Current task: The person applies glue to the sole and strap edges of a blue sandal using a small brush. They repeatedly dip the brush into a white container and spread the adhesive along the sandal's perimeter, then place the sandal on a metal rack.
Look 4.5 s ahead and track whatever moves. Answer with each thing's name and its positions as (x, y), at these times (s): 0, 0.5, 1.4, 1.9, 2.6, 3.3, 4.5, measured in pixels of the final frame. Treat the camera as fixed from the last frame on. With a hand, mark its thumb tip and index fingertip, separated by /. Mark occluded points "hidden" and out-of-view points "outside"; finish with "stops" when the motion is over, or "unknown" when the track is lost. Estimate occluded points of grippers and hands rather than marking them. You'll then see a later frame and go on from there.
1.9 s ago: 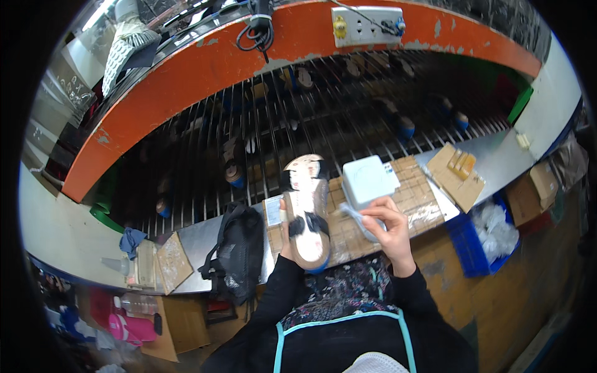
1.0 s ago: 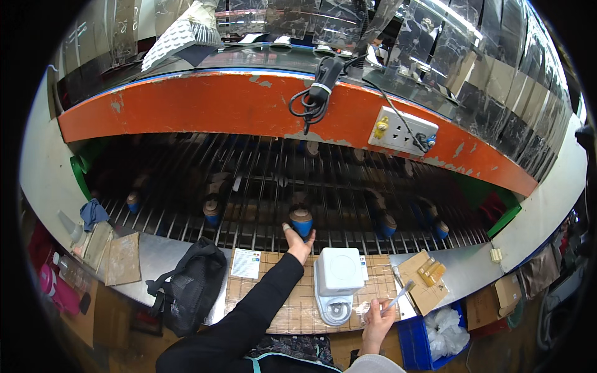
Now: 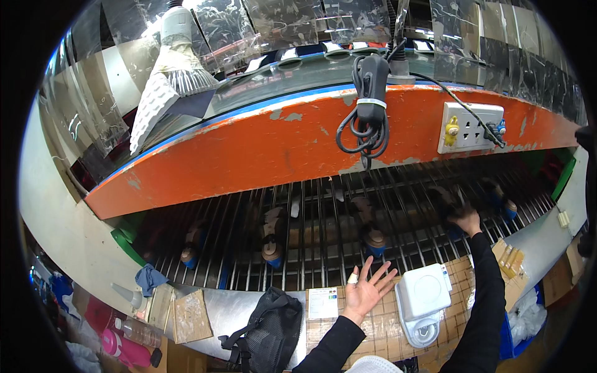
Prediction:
small white glue brush: (462, 200) (519, 239) (444, 333) (443, 328) (409, 352) (400, 312) (398, 338)
black-strapped sandal on blue last: (454, 216) (458, 259) (289, 370) (283, 369) (365, 357) (354, 362) (355, 363)
left hand: (355, 266)/(373, 256) (351, 276)/(374, 259) outside/(267, 343) outside/(265, 352) (366, 344)/(357, 341) (359, 355)/(357, 358) (357, 351)/(358, 352)
right hand: (450, 218)/(464, 203) (490, 268)/(502, 257) (445, 335)/(447, 336) (447, 329)/(451, 329) (414, 355)/(420, 348) (403, 323)/(408, 314) (407, 341)/(410, 332)

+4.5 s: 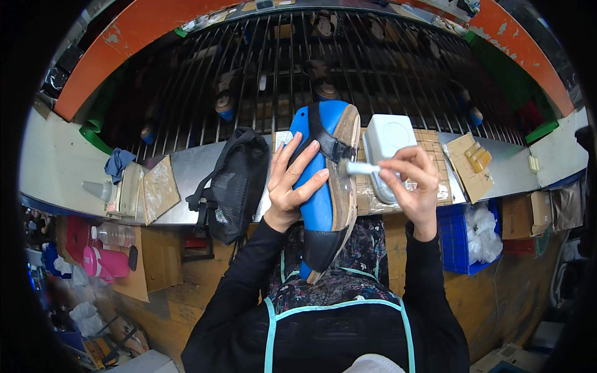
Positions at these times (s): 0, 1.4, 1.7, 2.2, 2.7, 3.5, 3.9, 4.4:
small white glue brush: (369, 169) (358, 193) (362, 206) (367, 180) (364, 188) (373, 214) (369, 197) (372, 194)
black-strapped sandal on blue last: (326, 186) (312, 179) (316, 176) (321, 168) (314, 164) (324, 161) (325, 158) (328, 155)
left hand: (326, 181)/(329, 172) (313, 170)/(313, 166) (316, 166)/(315, 160) (319, 158)/(316, 143) (314, 155)/(310, 138) (318, 151)/(317, 126) stops
right hand: (379, 173)/(382, 164) (365, 198)/(365, 190) (367, 209)/(368, 199) (376, 191)/(375, 183) (370, 197)/(374, 188) (373, 216)/(376, 207) (374, 204)/(376, 196) (371, 198)/(375, 188)

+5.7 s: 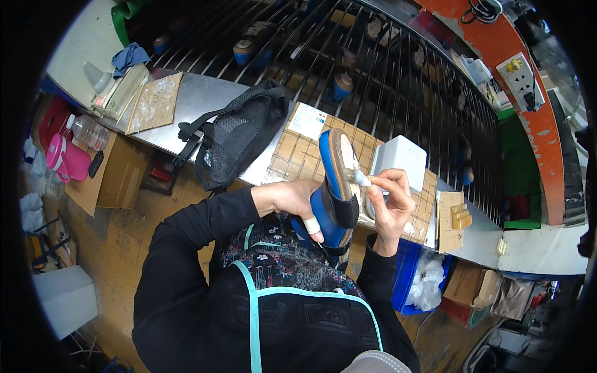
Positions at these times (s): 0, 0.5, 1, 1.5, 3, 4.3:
small white glue brush: (368, 182) (369, 194) (386, 223) (394, 215) (373, 166) (378, 166)
black-strapped sandal on blue last: (334, 198) (332, 207) (318, 194) (292, 180) (332, 187) (325, 183)
left hand: (314, 240)/(335, 214) (316, 249)/(336, 226) (304, 235)/(329, 199) (273, 121)/(334, 149) (331, 188)/(335, 175) (316, 150)/(334, 160)
right hand: (365, 187)/(369, 177) (372, 195)/(375, 186) (386, 225)/(389, 222) (396, 218)/(398, 218) (376, 179)/(383, 171) (384, 177)/(389, 172)

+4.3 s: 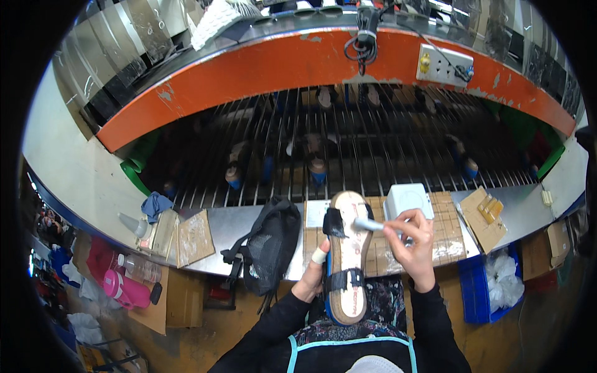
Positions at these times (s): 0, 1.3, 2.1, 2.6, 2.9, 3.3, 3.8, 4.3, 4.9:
small white glue brush: (376, 226) (365, 249) (368, 270) (371, 273) (376, 243) (375, 283) (367, 269) (372, 271) (361, 268)
black-strapped sandal on blue last: (345, 257) (342, 254) (336, 246) (338, 246) (345, 255) (328, 253) (327, 253) (331, 251) (337, 267)
left hand: (324, 237)/(347, 236) (333, 240)/(344, 239) (325, 229)/(338, 224) (330, 229)/(342, 228) (332, 238)/(345, 230) (320, 238)/(324, 231) (324, 241)/(325, 233) (323, 224)/(334, 226) (331, 239)/(356, 246)
right hand: (385, 231)/(387, 225) (373, 256)/(375, 246) (377, 271)/(378, 262) (379, 276)/(380, 266) (382, 250)/(382, 243) (380, 285)/(380, 279) (374, 273)/(375, 266) (376, 274)/(376, 266) (365, 269)/(362, 259)

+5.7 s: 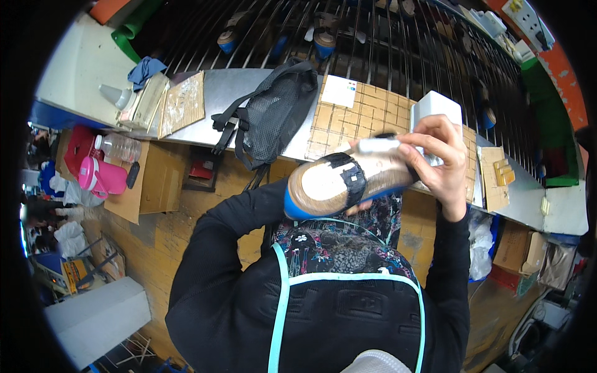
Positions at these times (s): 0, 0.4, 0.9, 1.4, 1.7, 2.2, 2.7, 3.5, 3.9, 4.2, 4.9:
small white glue brush: (386, 145) (360, 189) (427, 101) (485, 177) (473, 173) (472, 173) (471, 166) (485, 100) (520, 123) (474, 176) (440, 174)
black-strapped sandal on blue last: (347, 181) (344, 125) (364, 125) (371, 86) (383, 73) (392, 70) (406, 64) stops
black-strapped sandal on blue last: (487, 115) (487, 115) (487, 115) (487, 115) (487, 115) (487, 115) (487, 115) (478, 106) (485, 103) (416, 170) (282, 120)
left hand: (347, 141)/(381, 171) (319, 92)/(351, 101) (332, 106)/(364, 110) (352, 71)/(382, 90) (372, 63)/(397, 80) (381, 70)/(395, 77) (378, 70)/(394, 78) (383, 72)/(399, 74) (387, 66)/(402, 70) (394, 173)/(408, 166) (310, 144)/(272, 90)
right hand: (400, 152)/(401, 139) (372, 193)/(378, 181) (428, 111)/(435, 102) (488, 180)/(490, 173) (477, 177)/(477, 171) (477, 177)/(478, 171) (480, 166)/(470, 169) (470, 106)/(486, 104) (506, 125)/(508, 133) (441, 205)/(461, 195) (443, 182)/(445, 182)

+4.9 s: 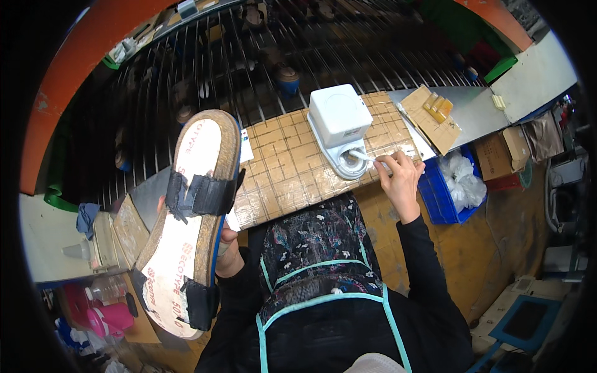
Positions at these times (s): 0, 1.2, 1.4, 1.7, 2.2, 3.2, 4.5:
small white glue brush: (371, 159) (357, 166) (324, 179) (318, 150) (326, 142) (331, 165) (311, 168)
black-strapped sandal on blue last: (191, 224) (291, 186) (286, 193) (285, 197) (290, 193) (289, 193) (269, 193)
left hand: (224, 229)/(170, 203) (289, 176)/(284, 167) (284, 183)/(280, 178) (285, 188)/(283, 186) (289, 186)/(288, 185) (289, 181)/(288, 177) (269, 181)/(269, 182)
right hand: (378, 164)/(380, 162) (361, 173)/(365, 160) (335, 187)/(335, 177) (332, 161)/(334, 149) (338, 150)/(341, 138) (345, 166)/(345, 152) (329, 174)/(333, 162)

